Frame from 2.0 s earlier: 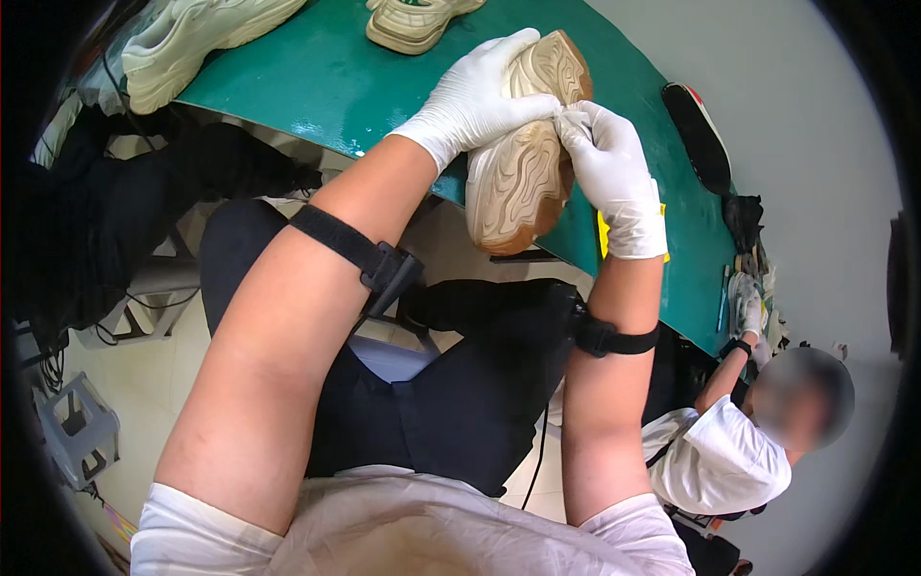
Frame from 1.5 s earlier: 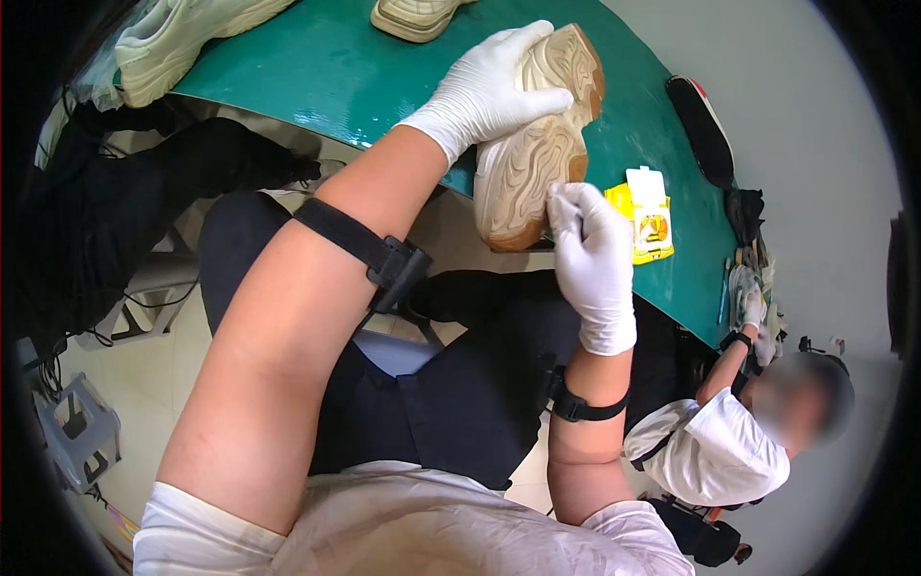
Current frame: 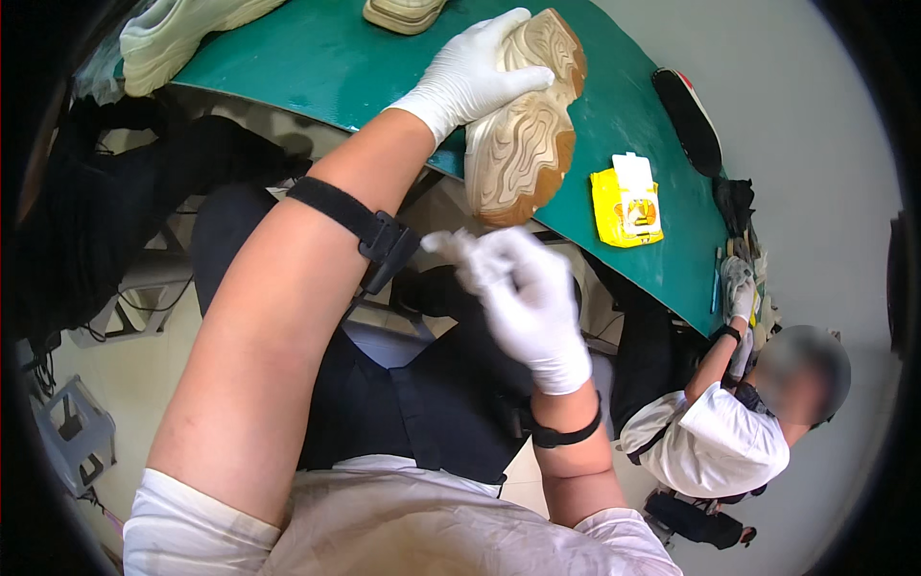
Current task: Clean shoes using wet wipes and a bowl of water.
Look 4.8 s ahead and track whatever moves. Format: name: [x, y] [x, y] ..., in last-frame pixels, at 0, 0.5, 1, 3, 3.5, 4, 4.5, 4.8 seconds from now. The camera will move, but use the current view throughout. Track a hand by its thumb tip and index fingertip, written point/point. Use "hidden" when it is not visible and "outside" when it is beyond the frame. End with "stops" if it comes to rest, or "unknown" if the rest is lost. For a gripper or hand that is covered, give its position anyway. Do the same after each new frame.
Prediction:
white chunky sneaker with tan sole: [524, 121] [524, 121] hidden [564, 121] stops
crumpled white wet wipe: [465, 253] [526, 162] [518, 198] [522, 299] [537, 298] [562, 296] [597, 293] [594, 268]
right hand: [477, 247]/[480, 258] [541, 176]/[547, 150] [518, 208]/[523, 191] [526, 303]/[526, 295] [541, 302]/[541, 293] [548, 309]/[548, 303] [582, 306]/[596, 288] [606, 296]/[593, 258]

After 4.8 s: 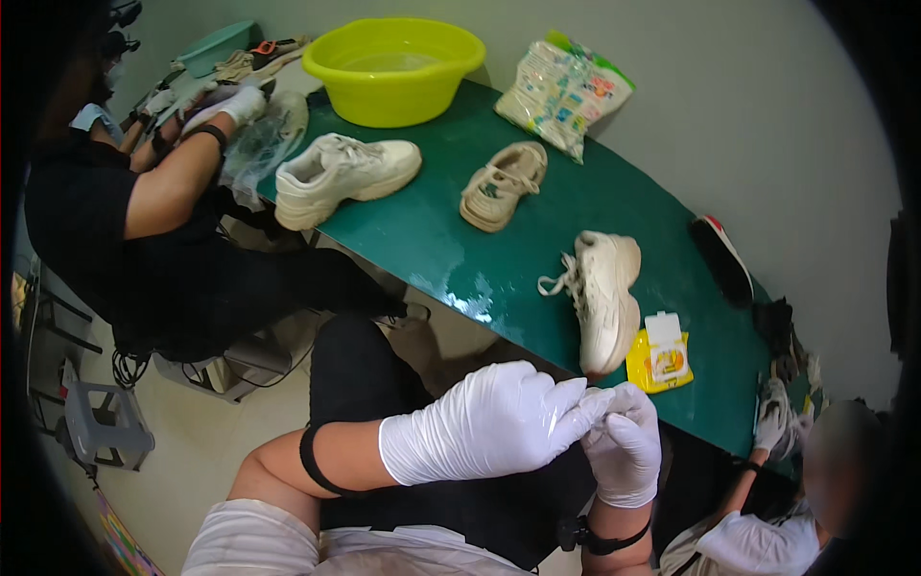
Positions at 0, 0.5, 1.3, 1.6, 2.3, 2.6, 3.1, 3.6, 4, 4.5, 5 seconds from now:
crumpled white wet wipe: [599, 405] [392, 14] hidden hidden hidden hidden hidden [430, 40] [550, 118] [538, 128] [590, 241]
left hand: [557, 426]/[594, 388] [376, 21]/outside [341, 105]/[335, 104] [325, 103]/[321, 102] [372, 98]/[363, 94] [377, 97]/[368, 92] [382, 95]/[374, 87] [447, 14]/[442, 24] [561, 106]/[544, 107] [554, 119]/[550, 114] [608, 218]/[600, 200]
right hand: [606, 422]/[602, 399] [622, 365]/[635, 351] [592, 377]/[605, 374] [591, 382]/[602, 377] [595, 388]/[608, 379] [590, 384]/[608, 376] [586, 381]/[606, 375] [591, 376]/[608, 370] [595, 368]/[605, 358] [593, 365]/[605, 355] [616, 354]/[622, 339]

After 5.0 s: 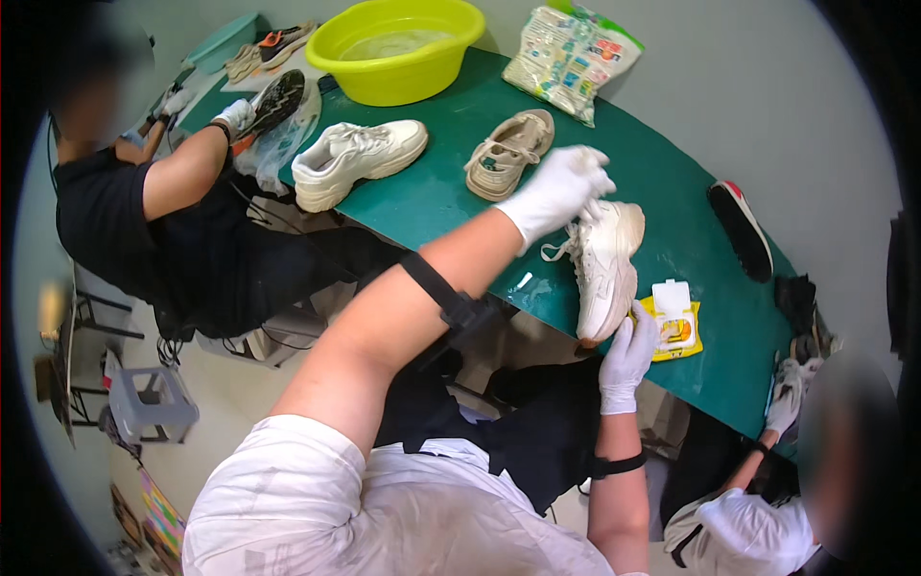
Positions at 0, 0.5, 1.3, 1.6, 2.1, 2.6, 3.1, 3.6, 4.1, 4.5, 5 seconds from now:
white chunky sneaker with tan sole: [606, 271] [557, 234] [573, 249] [565, 242] [593, 265] [576, 228] [551, 251] [559, 246] [560, 251] [563, 258] [565, 245]
crumpled white wet wipe: [593, 206] [627, 236] [619, 303] [613, 301] [616, 305] [605, 297] [606, 293] [607, 295] [602, 294] [609, 287] [602, 283]
left hand: [609, 183]/[604, 164] [620, 240]/[621, 237] [568, 245]/[555, 208] [572, 248]/[541, 219] [581, 292]/[569, 254] [561, 273]/[554, 241] [483, 209]/[478, 197] [540, 298]/[527, 222] [554, 258]/[523, 239] [576, 212]/[559, 173] [545, 299]/[536, 231]
right hand: [622, 319]/[630, 303] [595, 286]/[594, 281] [619, 305]/[623, 297] [612, 302]/[617, 296] [614, 301]/[618, 307] [606, 300]/[609, 294] [609, 302]/[609, 291] [609, 301]/[610, 287] [607, 301]/[607, 289] [607, 301]/[613, 280] [607, 298]/[611, 281]

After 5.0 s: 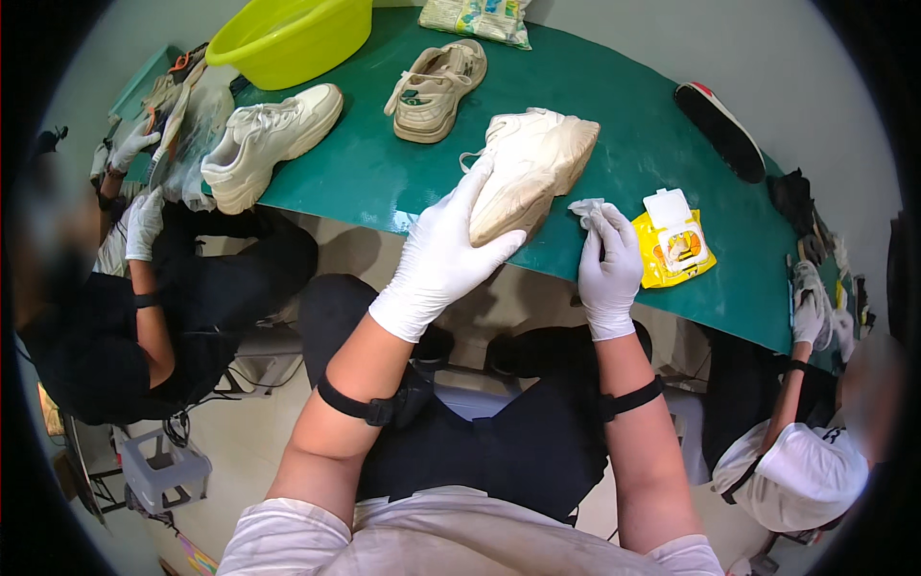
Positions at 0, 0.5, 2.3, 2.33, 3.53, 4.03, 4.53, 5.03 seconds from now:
white chunky sneaker with tan sole: [530, 170] [516, 154] [503, 158] [503, 158] hidden [501, 156] stops
crumpled white wet wipe: [586, 212] [591, 207] [551, 142] [552, 140] [539, 144] [543, 140] [508, 158] [523, 155]
left hand: [521, 241]/[491, 164] [498, 198]/[460, 143] [503, 206]/[475, 145] [503, 206]/[476, 146] unknown
right hand: [595, 229]/[596, 208] [592, 223]/[599, 211] [545, 143]/[548, 134] [546, 142]/[552, 135] [523, 147]/[531, 139] [536, 144]/[540, 138] [503, 163]/[499, 157] [535, 155]/[524, 144]

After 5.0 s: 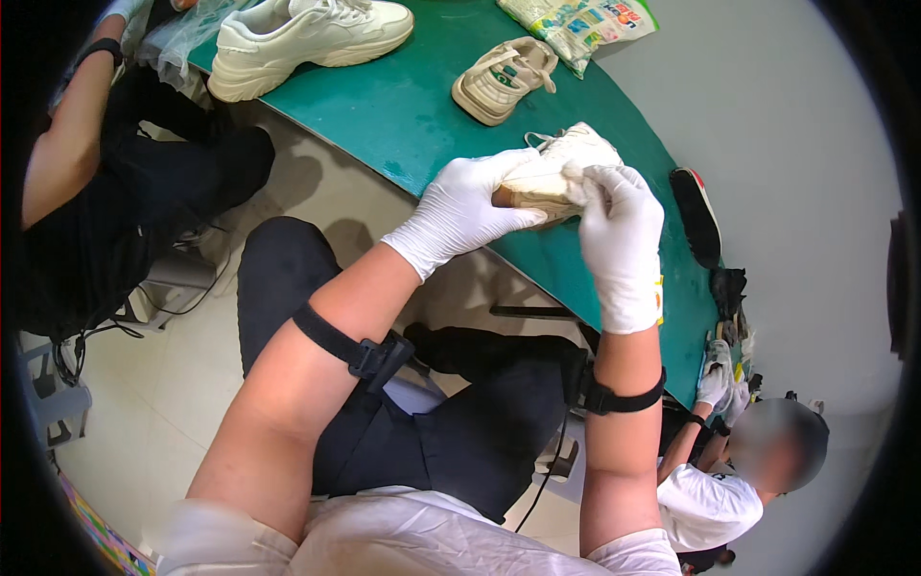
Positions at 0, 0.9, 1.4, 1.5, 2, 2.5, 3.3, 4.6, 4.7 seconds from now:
crumpled white wet wipe: [576, 181] [598, 181] [584, 175] [566, 173] hidden hidden [584, 187] stops
left hand: [537, 214]/[533, 155] [533, 220]/[533, 158] [531, 218]/[531, 158] [531, 214]/[530, 156] [532, 203]/[527, 158] [519, 184]/[523, 156] [538, 206]/[522, 147] [514, 212]/[519, 154] [513, 215]/[520, 157]
right hand: [586, 186]/[582, 173] [582, 180]/[587, 189] [574, 169]/[584, 168] [565, 165]/[572, 162] [535, 166]/[542, 165] [489, 172]/[494, 172] [618, 171]/[607, 175] [577, 181]/[580, 178] [578, 185]/[581, 179]

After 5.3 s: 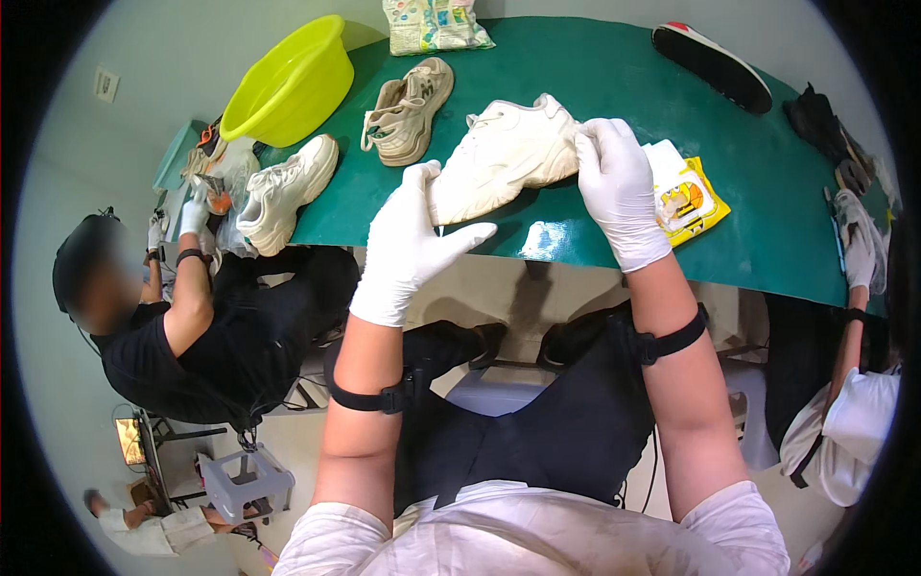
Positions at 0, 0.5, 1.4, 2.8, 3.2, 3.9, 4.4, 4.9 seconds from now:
white chunky sneaker with tan sole: [507, 156] [510, 156] [518, 173] [519, 174] [521, 173] [521, 171] stops
crumpled white wet wipe: [583, 138] hidden hidden hidden [534, 178] [547, 186] [561, 178] [525, 189]
left hand: [485, 230]/[439, 168] [489, 221]/[446, 164] [500, 242]/[462, 170] stops
right hand: [583, 134]/[586, 133] [501, 174]/[505, 167] [523, 202]/[523, 189] [507, 204]/[503, 197] [548, 182]/[546, 177] [546, 190]/[547, 177] [578, 167]/[574, 161] [537, 190]/[535, 186]

